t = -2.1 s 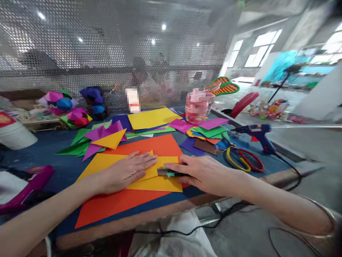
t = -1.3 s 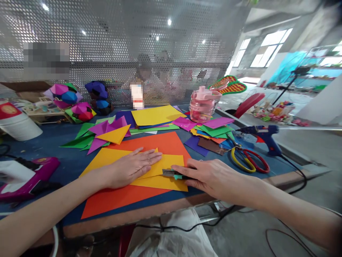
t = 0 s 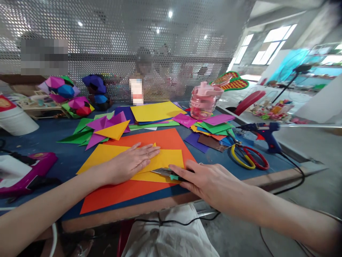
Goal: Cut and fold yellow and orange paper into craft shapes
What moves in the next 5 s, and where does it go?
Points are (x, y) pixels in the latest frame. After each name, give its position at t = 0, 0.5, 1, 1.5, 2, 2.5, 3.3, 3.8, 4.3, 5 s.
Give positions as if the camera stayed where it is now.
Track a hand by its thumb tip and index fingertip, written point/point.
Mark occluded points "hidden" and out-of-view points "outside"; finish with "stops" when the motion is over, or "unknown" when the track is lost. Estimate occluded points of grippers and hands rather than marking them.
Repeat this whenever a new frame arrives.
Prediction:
green and black utility knife: (175, 176) (171, 161) (169, 160) (167, 162) (165, 164) (163, 166) (159, 168) (158, 170) (158, 172) (192, 135)
folded yellow paper triangle: (148, 161) (142, 154) (140, 155) (139, 156) (139, 157) (138, 157) (138, 158) (138, 158) (139, 158) (134, 156)
long yellow paper sheet: (130, 166) (128, 160) (126, 163) stops
left hand: (150, 161)/(160, 152) (149, 152)/(152, 143) (148, 153)/(158, 146) stops
right hand: (181, 182)/(170, 167) (175, 165)/(165, 154) (175, 164)/(164, 153) (173, 166)/(162, 156) (171, 169)/(160, 159) (169, 170)/(157, 160) (165, 172)/(154, 163) (164, 174)/(153, 165) (164, 176)/(153, 167) (194, 137)/(191, 128)

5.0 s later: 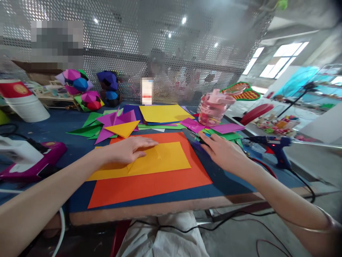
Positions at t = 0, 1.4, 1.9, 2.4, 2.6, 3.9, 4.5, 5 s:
green and black utility knife: (202, 141) (210, 147) stops
yellow and red handled scissors: (253, 167) (253, 167) (253, 164) (259, 147) (220, 137) (175, 133) (171, 138) (170, 139)
folded yellow paper triangle: (142, 155) (140, 129) (139, 134) (147, 132) (149, 133) (150, 158) (142, 145) (147, 153)
small yellow paper offcut: (150, 164) (205, 123) (217, 132) stops
left hand: (146, 153)/(159, 145) (141, 125)/(137, 130) (143, 131)/(138, 131) (132, 138)/(135, 140) (132, 138)/(137, 142) (161, 153)/(164, 154) (152, 136)/(151, 138) (158, 144)/(158, 146)
right hand: (204, 144)/(200, 134) (214, 125)/(212, 122) (249, 161)/(251, 159) (239, 144)/(241, 142) (197, 136)/(199, 131) (160, 136)/(164, 132) (156, 148)/(162, 138) (157, 153)/(162, 137)

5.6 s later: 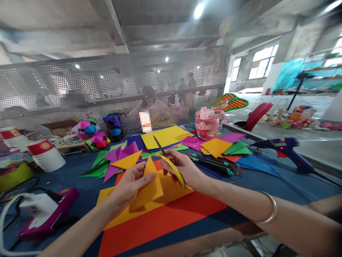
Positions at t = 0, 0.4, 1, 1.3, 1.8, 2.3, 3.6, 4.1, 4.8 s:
yellow and red handled scissors: (168, 161) (170, 174) (169, 179) (168, 178) (168, 178) (169, 178) (168, 178) (172, 173) (172, 172)
folded yellow paper triangle: (150, 184) (147, 181) (150, 186) (152, 188) (153, 190) (154, 191) (165, 194) (165, 200) (160, 197)
left hand: (157, 174)/(159, 169) (148, 163)/(146, 171) (148, 164)/(145, 171) (151, 167)/(153, 169) (152, 168)/(154, 169) (151, 169)/(154, 170) (149, 165)/(149, 170) (154, 168)/(149, 168) (152, 169)/(147, 175)
right hand: (156, 164)/(161, 162) (157, 176)/(161, 173) (163, 181)/(164, 178) (165, 181)/(165, 177) (170, 180)/(167, 175) (169, 178)/(167, 174) (172, 181)/(170, 179) (157, 174)/(165, 184) (156, 178)/(171, 176)

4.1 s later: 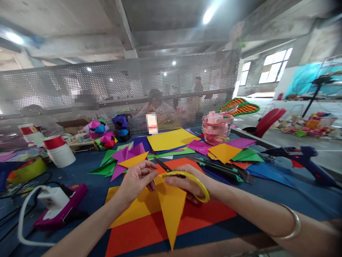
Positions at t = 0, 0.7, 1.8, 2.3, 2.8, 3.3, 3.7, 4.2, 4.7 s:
yellow and red handled scissors: (179, 176) (179, 176) (174, 177) (176, 178) (175, 180) stops
folded yellow paper triangle: (172, 203) (167, 199) (163, 198) (163, 199) (162, 201) stops
left hand: (162, 170)/(156, 169) (160, 170)/(155, 177) (157, 169)/(155, 172) (157, 170)/(153, 172) (156, 169)/(152, 172) stops
right hand: (165, 176)/(172, 186) (164, 180)/(178, 179) (175, 177)/(175, 172) (176, 178)/(176, 173) (175, 179)/(176, 176) (173, 181)/(175, 177) (173, 180)/(175, 178) (176, 181)/(176, 179) (179, 181)/(176, 180)

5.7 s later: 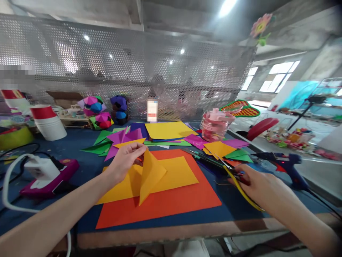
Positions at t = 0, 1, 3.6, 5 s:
yellow and red handled scissors: (238, 178) (244, 176) (264, 186) (264, 186)
folded yellow paper triangle: (151, 173) (142, 148) (132, 147) (132, 147)
long yellow paper sheet: (150, 181) (150, 181) (164, 245) (140, 176)
left hand: (150, 146)/(148, 152) (145, 151)/(142, 147) unknown
right hand: (234, 177)/(234, 172) (249, 175)/(239, 167) (252, 254)/(215, 249) (185, 186)/(171, 191)

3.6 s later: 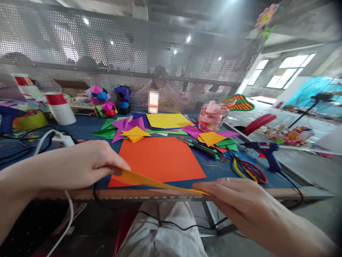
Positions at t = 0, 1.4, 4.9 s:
long yellow paper sheet: (158, 185) (141, 156) hidden
right hand: (216, 196)/(192, 192) (178, 163)/(167, 166) (194, 161)/(194, 165)

